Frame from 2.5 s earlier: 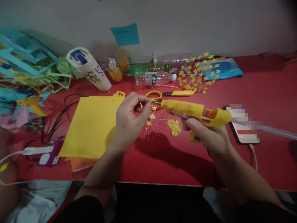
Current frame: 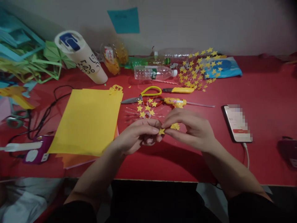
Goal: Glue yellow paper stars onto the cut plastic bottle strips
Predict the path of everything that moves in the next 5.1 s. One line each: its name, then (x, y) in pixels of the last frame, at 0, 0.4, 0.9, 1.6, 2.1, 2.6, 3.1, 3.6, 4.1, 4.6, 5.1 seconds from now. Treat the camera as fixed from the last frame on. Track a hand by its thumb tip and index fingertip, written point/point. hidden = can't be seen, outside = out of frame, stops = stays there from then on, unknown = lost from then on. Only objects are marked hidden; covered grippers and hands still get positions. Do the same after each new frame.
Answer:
yellow paper star: (162, 132) (171, 120) (164, 123) (157, 126) (157, 126) (157, 125) (156, 124) (156, 123) (154, 123) (155, 123) (153, 120)
left hand: (161, 133)/(160, 133) (150, 120)/(148, 118) (149, 120)/(152, 115) (150, 123)/(154, 120) (151, 124)/(154, 120) (150, 124)/(156, 120) (150, 123)/(154, 119) (152, 122)/(153, 119) (150, 121)/(153, 119) (151, 120)/(153, 117) (148, 121)/(152, 116)
right hand: (164, 131)/(162, 133) (171, 119)/(170, 123) (161, 119)/(160, 123) (159, 121)/(158, 125) (158, 121)/(157, 123) (157, 120)/(157, 122) (157, 120)/(155, 120) (159, 122)/(155, 123) (160, 118)/(155, 117) (158, 120)/(156, 119) (159, 122)/(153, 120)

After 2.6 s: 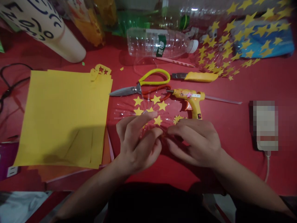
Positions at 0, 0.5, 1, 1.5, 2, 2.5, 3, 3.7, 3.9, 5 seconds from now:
cut plastic bottle with star-tipped strips: (149, 118) (149, 119) (149, 118) (149, 117) (148, 117) (147, 117) (149, 119) (149, 128) (149, 126) (155, 139)
yellow paper star: (163, 134) (162, 132) (161, 131) (159, 132) (159, 131) (158, 127) (157, 125) (159, 131) (158, 130) (161, 143)
left hand: (154, 135)/(164, 135) (154, 134)/(160, 132) (156, 133)/(160, 133) (154, 132)/(159, 132) (155, 131)/(159, 130) (151, 131)/(157, 129) (151, 132)/(156, 128) (127, 114)/(134, 100) (132, 112)/(139, 98) (121, 127)/(122, 131)
right hand: (166, 136)/(166, 139) (167, 137)/(164, 137) (170, 141)/(162, 139) (171, 134)/(164, 132) (168, 134)/(163, 131) (169, 139)/(160, 134) (175, 140)/(163, 136) (192, 122)/(183, 117) (185, 126)/(175, 114) (189, 122)/(185, 123)

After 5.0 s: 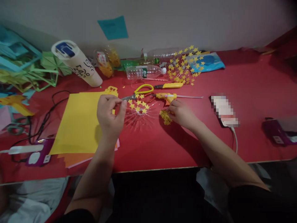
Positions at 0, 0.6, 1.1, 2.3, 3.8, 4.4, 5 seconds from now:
yellow hot glue gun: (168, 97) (168, 97) (168, 97) (174, 93) (182, 95) (176, 110) (176, 110)
yellow paper star: hidden hidden hidden (153, 107) (147, 105) (145, 102) (145, 102)
left hand: (124, 101)/(125, 105) (146, 111)/(148, 110) (158, 116)/(161, 117) (150, 109)/(150, 113) (143, 107)/(144, 109) stops
right hand: (168, 111)/(167, 114) (166, 114)/(166, 116) (167, 111)/(167, 114) (175, 96)/(178, 100) (174, 102)/(173, 103) (168, 114)/(163, 113) (167, 115)/(162, 113)

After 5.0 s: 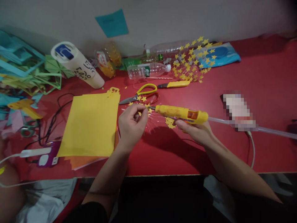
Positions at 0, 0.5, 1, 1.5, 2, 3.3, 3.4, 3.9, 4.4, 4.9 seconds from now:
yellow hot glue gun: (182, 115) (182, 114) (186, 95) (177, 100) (174, 99) stops
yellow paper star: (148, 106) (147, 106) (139, 107) (145, 116) (152, 125) (149, 127) (149, 127) (150, 127) (149, 127) (149, 124)
left hand: (145, 110)/(147, 113) (145, 110)/(147, 113) (136, 110)/(137, 112) (141, 118)/(141, 120) (147, 126)/(147, 128) (140, 124)/(144, 120) stops
right hand: (172, 120)/(167, 117) (171, 121)/(171, 123) (181, 104)/(182, 105) (176, 104)/(182, 108) (153, 126)/(150, 129) (147, 123)/(148, 125) (147, 123)/(147, 124) (147, 122)/(148, 122) (147, 120)/(148, 120) (148, 124)/(146, 125)

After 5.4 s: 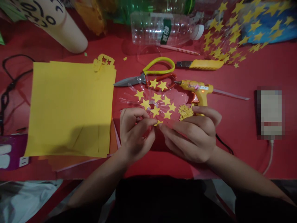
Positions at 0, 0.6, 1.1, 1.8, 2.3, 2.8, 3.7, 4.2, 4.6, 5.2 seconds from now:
cut plastic bottle with star-tipped strips: (152, 106) (151, 106) (150, 108) (150, 111) (151, 111) (148, 109) (168, 110) (177, 115) (167, 110) (162, 108)
yellow paper star: (159, 123) (158, 122) (157, 122) (160, 121) (164, 114) (160, 109) (205, 102) hidden hidden hidden
left hand: (149, 122)/(157, 123) (148, 122)/(157, 123) (145, 126)/(150, 122) (121, 102)/(129, 104) (103, 96)/(106, 97) (114, 88)/(125, 99) (160, 120)/(161, 107) (179, 126)/(173, 113) (164, 113)/(158, 102) (167, 112)/(161, 100)
right hand: (166, 129)/(162, 132) (167, 131)/(162, 131) (189, 122)/(182, 124) (175, 108)/(166, 101) (194, 101)/(188, 94) (167, 107)/(164, 98) (195, 91)/(193, 89) (204, 91)/(202, 86) unknown

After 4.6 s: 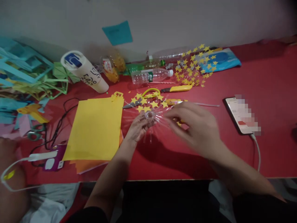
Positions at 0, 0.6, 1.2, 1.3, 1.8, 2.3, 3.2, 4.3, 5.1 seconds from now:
left hand: (153, 119)/(149, 113) (152, 117)/(150, 112) (156, 124)/(151, 121) (157, 124)/(152, 122) (156, 123)/(151, 121) (154, 119)/(148, 116) (152, 120)/(146, 116) (147, 119)/(143, 114) (133, 123)/(133, 114)
right hand: (170, 115)/(165, 117) (152, 127)/(150, 129) (159, 121)/(154, 119) (160, 121)/(155, 120) (161, 123)/(156, 126) (159, 123)/(153, 121) (160, 127)/(160, 126) (160, 104)/(157, 105) (166, 104)/(166, 103)

